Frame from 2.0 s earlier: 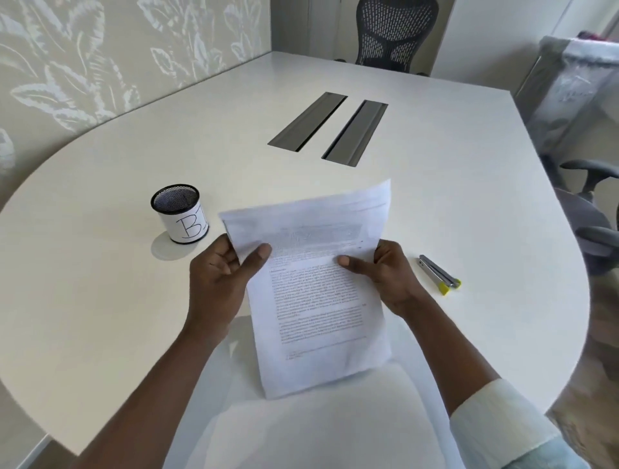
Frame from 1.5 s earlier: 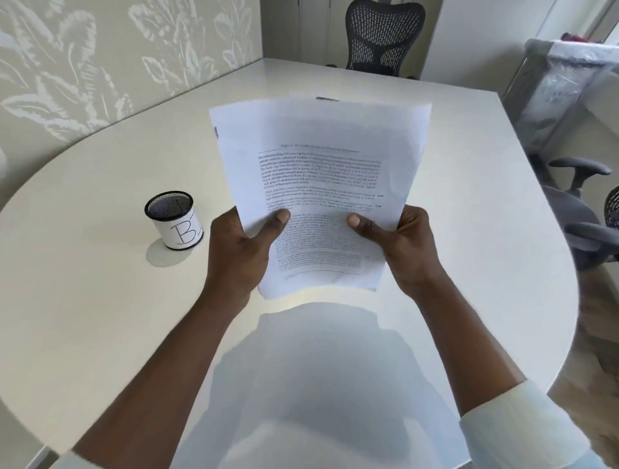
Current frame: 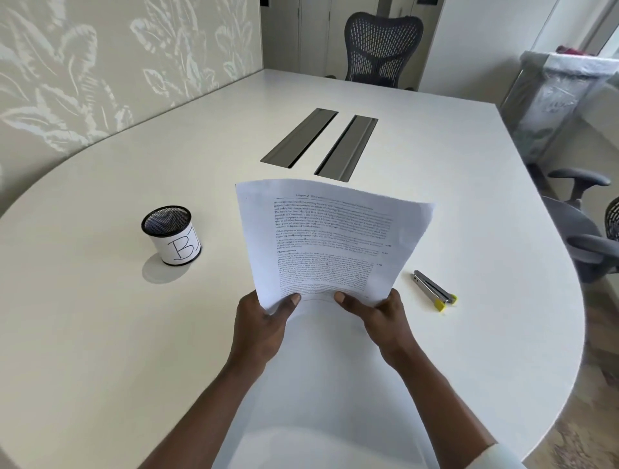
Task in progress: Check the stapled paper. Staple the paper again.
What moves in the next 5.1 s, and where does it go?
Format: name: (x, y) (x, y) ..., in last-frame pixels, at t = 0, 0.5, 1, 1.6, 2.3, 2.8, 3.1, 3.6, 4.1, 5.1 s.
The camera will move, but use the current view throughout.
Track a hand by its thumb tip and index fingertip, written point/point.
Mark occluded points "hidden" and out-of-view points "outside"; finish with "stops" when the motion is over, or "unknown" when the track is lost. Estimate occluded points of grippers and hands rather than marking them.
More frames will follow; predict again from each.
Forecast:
printed white paper sheets: (329, 250) (331, 246) (334, 244) (336, 295) (335, 345) (326, 350) (323, 361) (326, 363) stops
small silver and yellow stapler: (433, 290) (433, 290) (433, 290) (433, 290) (433, 290) (433, 290) (433, 290) (429, 287) (385, 244) (332, 245)
left hand: (296, 291)/(296, 284) (298, 295)/(296, 291) (295, 297)/(295, 294) (307, 344)/(310, 327) (288, 270)/(285, 278) (281, 276)/(266, 299) (282, 286)/(270, 309) (283, 291)/(273, 315) (287, 293)/(272, 316) (285, 291)/(279, 315)
right hand: (338, 294)/(339, 275) (338, 295)/(342, 275) (342, 295)/(343, 276) (370, 302)/(365, 290) (367, 344)/(363, 336) (376, 324)/(379, 319) (419, 291)/(433, 271) (427, 301)/(438, 298) (398, 242)/(373, 244) (337, 239)/(324, 239)

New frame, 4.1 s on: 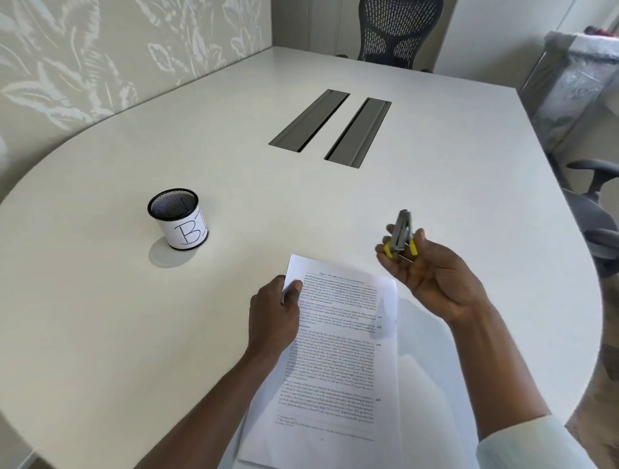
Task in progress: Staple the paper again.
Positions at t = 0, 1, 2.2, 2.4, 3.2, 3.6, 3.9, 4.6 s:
small silver and yellow stapler: (401, 235) (343, 234) (306, 245) (304, 246) (339, 225) (423, 269) (447, 295) (447, 307)
right hand: (414, 233)/(387, 233) (348, 228)/(335, 228) (300, 263)/(300, 241) (298, 265)/(297, 244) (334, 233)/(335, 218) (420, 274)/(421, 275) (446, 306)/(447, 310) (430, 304)/(459, 287)

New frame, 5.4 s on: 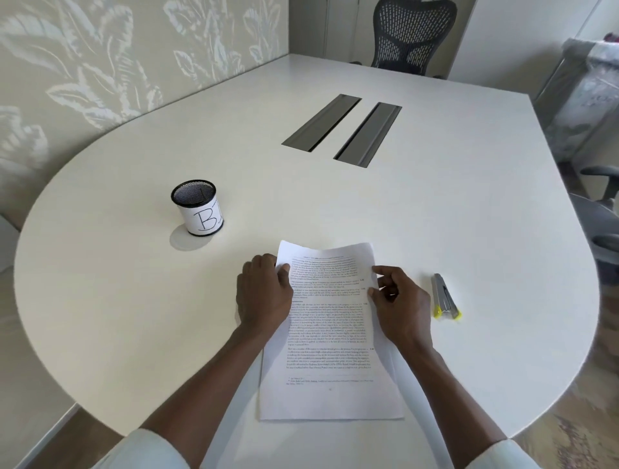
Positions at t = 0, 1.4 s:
left hand: (282, 267)/(274, 274) (300, 306)/(276, 278)
right hand: (373, 291)/(374, 271) (369, 314)/(365, 302)

